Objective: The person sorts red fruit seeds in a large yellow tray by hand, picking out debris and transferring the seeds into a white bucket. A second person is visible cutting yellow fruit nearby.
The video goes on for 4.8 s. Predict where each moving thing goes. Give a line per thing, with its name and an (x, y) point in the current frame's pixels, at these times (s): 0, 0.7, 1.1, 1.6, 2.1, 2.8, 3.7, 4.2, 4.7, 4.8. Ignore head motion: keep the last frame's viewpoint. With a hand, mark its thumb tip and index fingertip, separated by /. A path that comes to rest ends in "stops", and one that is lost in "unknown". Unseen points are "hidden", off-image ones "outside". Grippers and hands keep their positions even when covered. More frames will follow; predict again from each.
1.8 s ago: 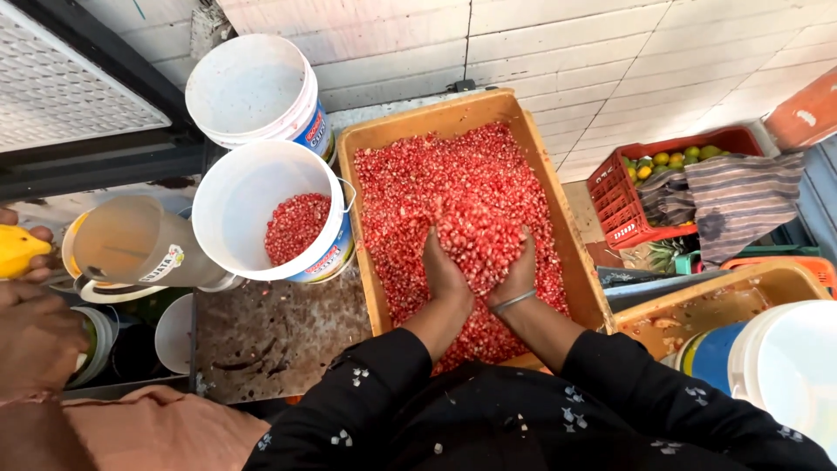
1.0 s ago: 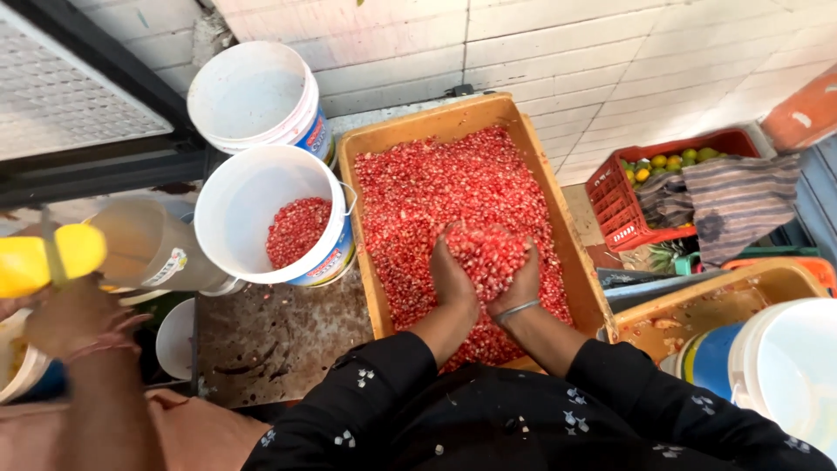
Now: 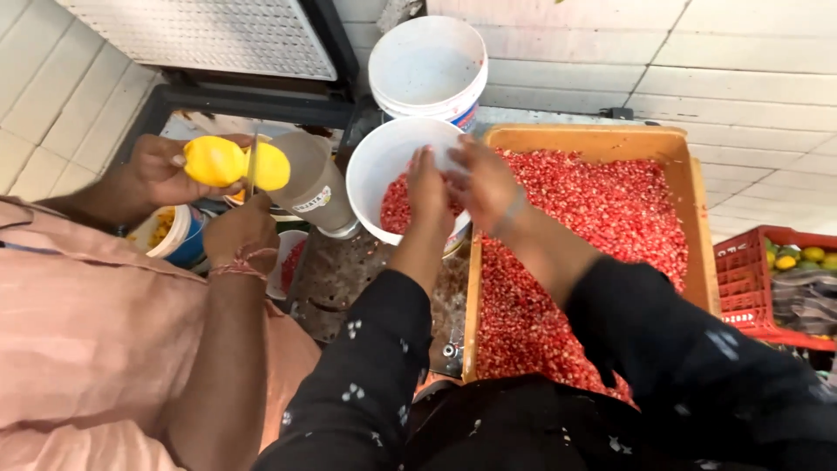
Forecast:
handful of red pomegranate seeds: (408, 203) (408, 203) (596, 312) (612, 285) (473, 143) (576, 279) (619, 260) (625, 250) (436, 137) (432, 174)
left hand: (427, 159)/(448, 155) (536, 294)/(509, 284) (561, 287)/(560, 292) (572, 255)/(583, 251) (432, 126)/(460, 110) (545, 239)/(531, 226) (573, 230)/(596, 229) (573, 216)/(592, 221) (395, 121)/(421, 102) (412, 143)/(437, 136)
right hand: (472, 146)/(459, 147) (639, 318)/(653, 313) (632, 297)/(593, 285) (660, 273)/(613, 254) (534, 116)/(489, 103) (644, 246)/(659, 237) (663, 254)/(621, 234) (669, 242)/(622, 222) (470, 106)/(448, 110) (450, 126)/(434, 133)

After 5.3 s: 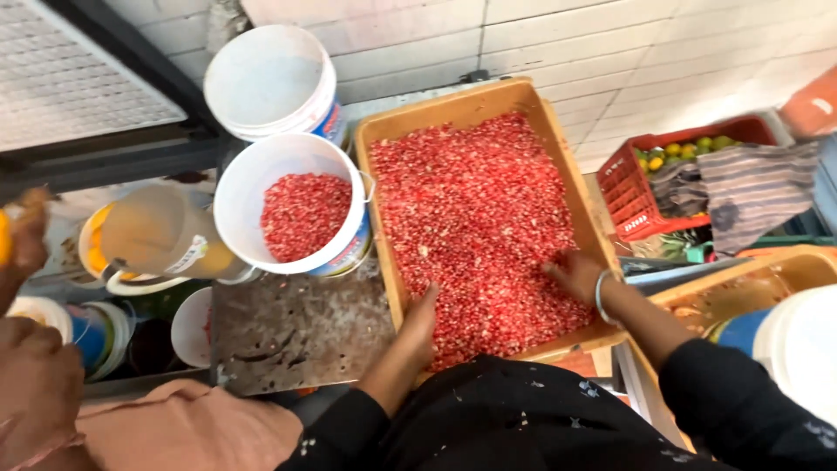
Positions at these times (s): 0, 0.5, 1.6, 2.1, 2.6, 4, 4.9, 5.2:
handful of red pomegranate seeds: (305, 216) (305, 216) (305, 216) (305, 216) (305, 216) (305, 216) (508, 243) (507, 198)
left hand: (438, 278)/(444, 284) (456, 284)/(452, 289) (541, 312)/(541, 287) (405, 302)/(387, 286) (398, 262)/(385, 241) (425, 263)/(396, 266) (458, 224)/(475, 215) (452, 182)/(476, 171)
right hand: (537, 263)/(553, 263) (527, 300)/(534, 295) (640, 378)/(648, 335) (545, 324)/(551, 318) (533, 299)/(541, 302) (512, 229)/(526, 218) (536, 220)/(502, 217) (542, 177)/(502, 172)

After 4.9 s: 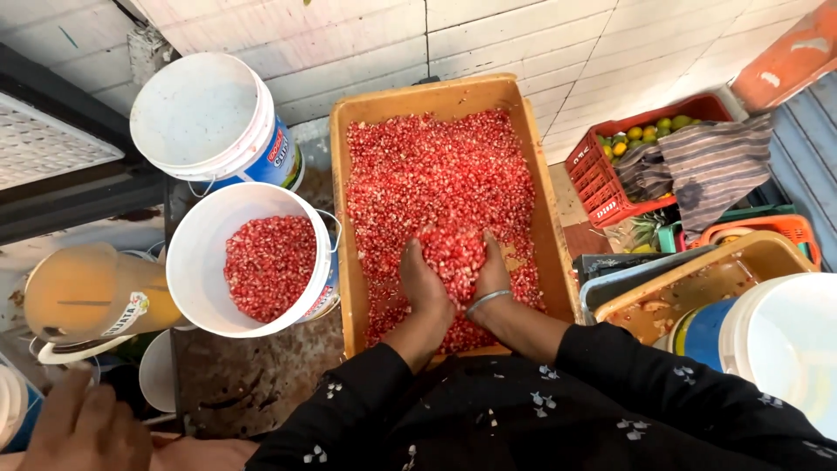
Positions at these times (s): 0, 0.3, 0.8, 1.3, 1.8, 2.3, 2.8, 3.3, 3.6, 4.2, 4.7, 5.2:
handful of red pomegranate seeds: (454, 259) (437, 220) (199, 250) (235, 263) (235, 263) (421, 242) (218, 217) (209, 265) (209, 265) (418, 210) (416, 236) (222, 189)
left hand: (409, 241)/(427, 229) (391, 203)/(416, 189) (158, 254)/(182, 220) (283, 240)/(292, 228) (407, 280)/(411, 278) (392, 242)/(410, 228) (179, 223)/(204, 190) (267, 257)/(263, 242) (372, 229)/(362, 225) (379, 214)/(395, 205) (379, 225)/(398, 215) (157, 188)/(178, 154)
right hand: (487, 230)/(454, 229) (482, 189)/(442, 188) (225, 192)/(210, 208) (368, 206)/(353, 195) (460, 280)/(462, 273) (456, 227)/(426, 225) (262, 168)/(226, 162) (407, 218)/(400, 202) (502, 204)/(509, 199) (466, 193)/(426, 190) (466, 204)/(422, 205) (271, 132)/(221, 144)

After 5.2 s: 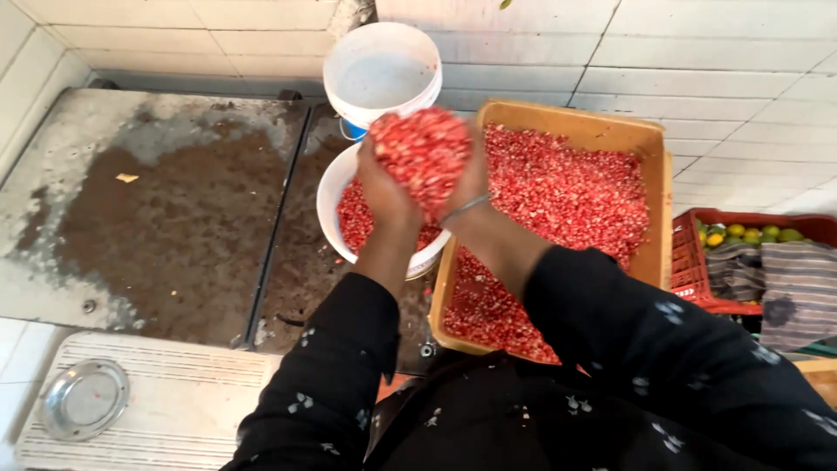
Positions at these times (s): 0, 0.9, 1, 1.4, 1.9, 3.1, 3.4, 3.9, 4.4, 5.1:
handful of red pomegranate seeds: (421, 157) (546, 247) (546, 243) (555, 232) (562, 261) (398, 209) (398, 209) (537, 283) (554, 257) (415, 212)
left hand: (370, 137)/(397, 116) (496, 215)/(479, 211) (504, 205)/(494, 201) (517, 206)/(534, 203) (513, 233)/(525, 232) (512, 282)/(513, 269) (515, 291)/(514, 298) (504, 256)/(495, 246) (520, 231)/(535, 227) (401, 177)/(401, 170)
right hand: (477, 124)/(429, 119) (630, 228)/(614, 236) (618, 219)/(598, 234) (601, 219)/(564, 203) (605, 252)/(566, 232) (598, 303)/(592, 308) (550, 319)/(555, 324) (601, 268)/(574, 263) (591, 244)/(555, 229) (484, 165)/(468, 163)

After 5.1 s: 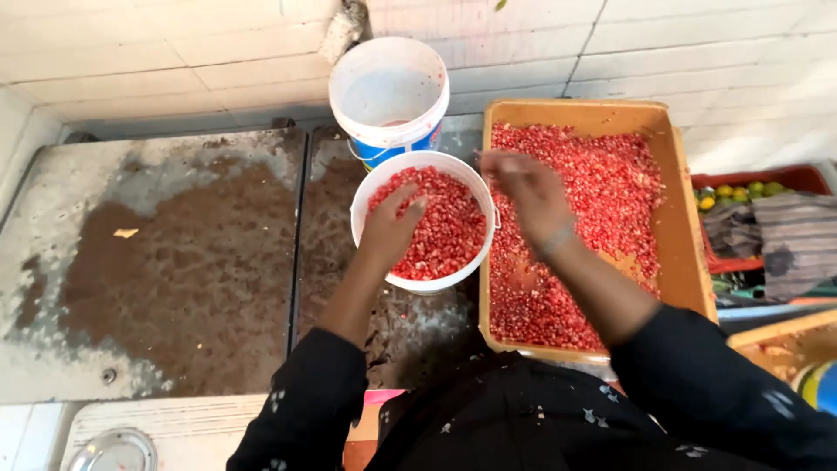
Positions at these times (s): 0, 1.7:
white bucket with red seeds: (422, 221) (317, 219)
empty white bucket with blue label: (821, 390) (550, 192)
left hand: (412, 191)/(409, 182) (313, 262)/(304, 266)
right hand: (505, 169)/(485, 168) (649, 277)/(670, 246)

